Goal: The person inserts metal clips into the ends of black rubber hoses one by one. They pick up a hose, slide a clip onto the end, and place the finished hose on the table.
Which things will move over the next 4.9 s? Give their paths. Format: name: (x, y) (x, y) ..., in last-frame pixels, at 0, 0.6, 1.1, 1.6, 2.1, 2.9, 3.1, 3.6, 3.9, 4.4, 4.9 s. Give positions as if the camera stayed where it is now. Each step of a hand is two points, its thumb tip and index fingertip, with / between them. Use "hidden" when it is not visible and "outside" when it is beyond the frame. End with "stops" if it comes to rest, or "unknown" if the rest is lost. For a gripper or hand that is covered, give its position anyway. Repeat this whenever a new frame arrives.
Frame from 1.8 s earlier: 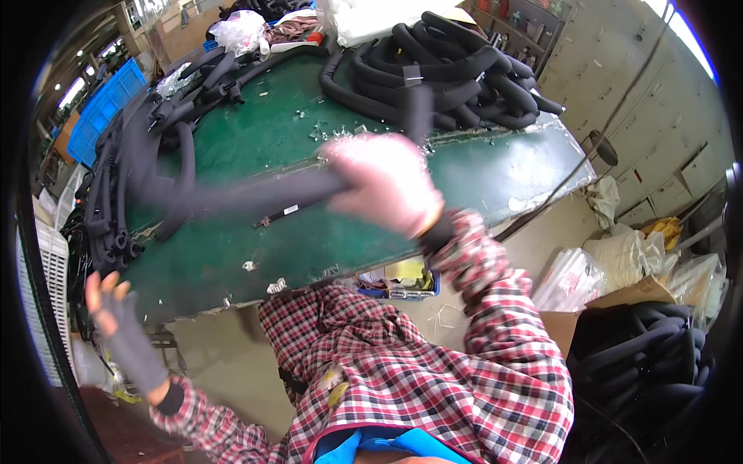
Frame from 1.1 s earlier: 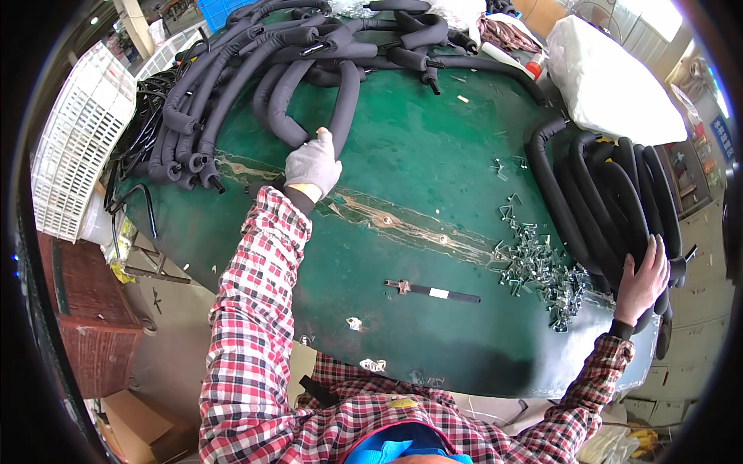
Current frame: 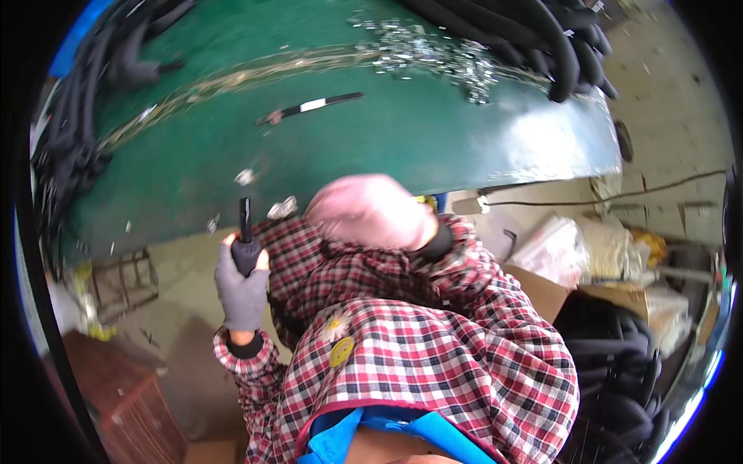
black foam-covered bent hose: (245, 255) (244, 240) (247, 251) (235, 272) (257, 265) (255, 278) (262, 272) (276, 272) (280, 271) (270, 253) (260, 249)
thin black metal tool with white label: (310, 107) (310, 107) (310, 107) (310, 107) (310, 107) (310, 107) (310, 107) (310, 107) (310, 107) (310, 107) (317, 149)
small metal spring clip: hidden (446, 106) (438, 101) (317, 219) (283, 250) (271, 245) (275, 197) (268, 204) (271, 209) (277, 192) (274, 194)
left hand: (263, 251)/(245, 235) (263, 240)/(242, 217) (265, 247)/(242, 227) (257, 267)/(236, 247) (272, 260)/(248, 243) (276, 264)/(239, 243) (282, 263)/(248, 240) (289, 255)/(264, 238) (288, 251)/(266, 234) (274, 239)/(258, 220) (267, 236)/(257, 208)
right hand: (336, 225)/(324, 214) (457, 129)/(464, 128) (449, 102)/(452, 94) (319, 212)/(309, 211) (273, 254)/(269, 257) (269, 242)/(263, 239) (277, 192)/(260, 195) (269, 192)/(254, 203) (271, 192)/(255, 205) (295, 136)/(294, 120) (317, 149)/(315, 146)

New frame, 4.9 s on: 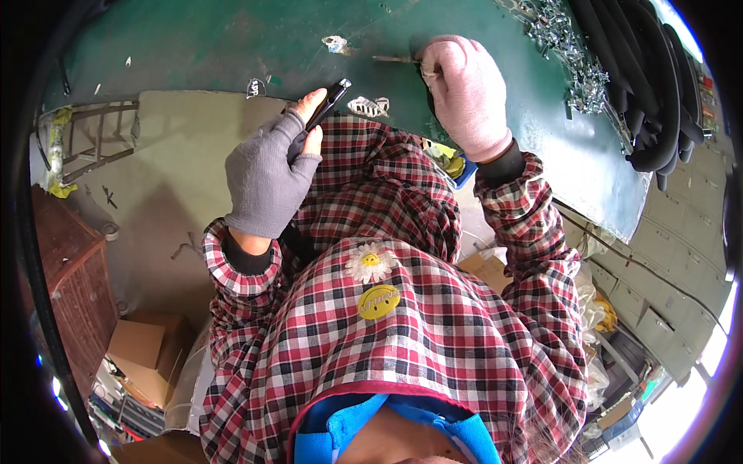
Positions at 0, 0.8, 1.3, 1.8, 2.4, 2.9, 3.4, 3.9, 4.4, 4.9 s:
black foam-covered bent hose: (298, 144) (308, 168) (317, 171) (314, 163) (311, 163) (181, 257) (283, 157) (296, 179) (265, 140) (269, 162)
thin black metal tool with white label: (427, 60) (396, 93) (380, 106) (373, 101) (363, 107) (465, 8) stops
small metal spring clip: (345, 84) (359, 111) hidden hidden hidden hidden hidden hidden hidden hidden
left hand: (313, 131)/(318, 92) (325, 160)/(336, 114) (331, 165)/(344, 120) (331, 155)/(340, 113) (323, 153)/(335, 114) (87, 330)/(83, 293) (209, 159)/(197, 124) (327, 157)/(317, 118) (296, 138)/(285, 116) (301, 151)/(287, 132)
right hand: (428, 60)/(429, 56) (391, 98)/(404, 92) (384, 109)/(403, 103) (381, 103)/(398, 97) (370, 109)/(381, 102) (361, 117)/(354, 82) (276, 214)/(276, 190) (272, 205)/(281, 183) (569, 11)/(565, 1) outside

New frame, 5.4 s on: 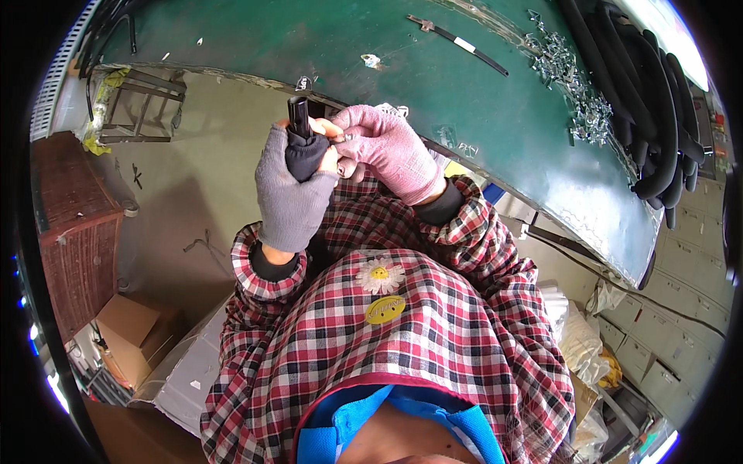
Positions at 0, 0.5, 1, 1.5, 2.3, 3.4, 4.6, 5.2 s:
black foam-covered bent hose: (304, 155) (304, 165) (310, 165) (345, 172) (345, 160) (340, 154) (350, 170) (345, 168)
thin black metal tool with white label: (461, 43) (461, 43) (461, 43) (461, 43) (461, 43) (405, 111) (396, 130) (384, 132)
small metal spring clip: (344, 137) (332, 150) (344, 137) (359, 121) (364, 116) (366, 123) hidden hidden
left hand: (332, 156)/(320, 131) (331, 162)/(315, 141) (335, 164)/(323, 139) (378, 170)/(356, 137) (369, 163)/(355, 133) (356, 158)/(341, 130) (364, 170)/(355, 141) (358, 169)/(351, 140)
right hand: (341, 140)/(335, 135) (347, 143)/(325, 144) (345, 144)/(332, 139) (373, 110)/(347, 120) (399, 109)/(365, 101) (407, 111)/(409, 106) (399, 127)/(416, 124) (390, 129)/(402, 124)

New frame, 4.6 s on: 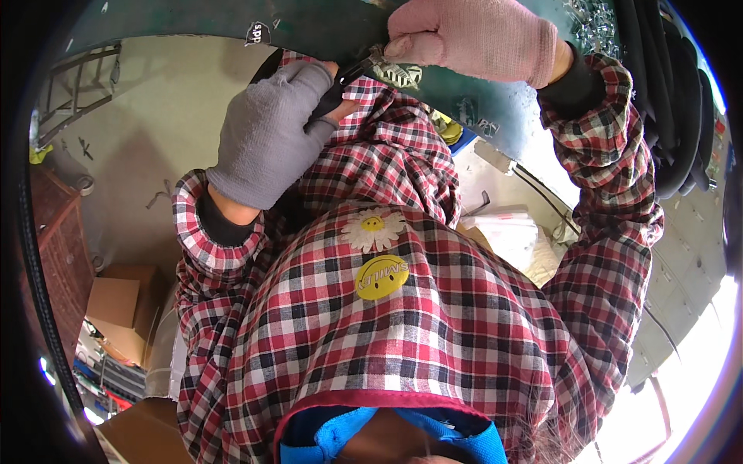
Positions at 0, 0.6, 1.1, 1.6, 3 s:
black foam-covered bent hose: (325, 104) (318, 100) (226, 157) (201, 266) hidden
thin black metal tool with white label: (389, 52) (372, 54) outside outside outside
left hand: (344, 103)/(332, 66) (336, 100)/(327, 64) (213, 138)/(195, 74) unknown
right hand: (396, 52)/(419, 47) (383, 53)/(399, 46) outside (379, 115)/(408, 89) (610, 19)/(618, 10)

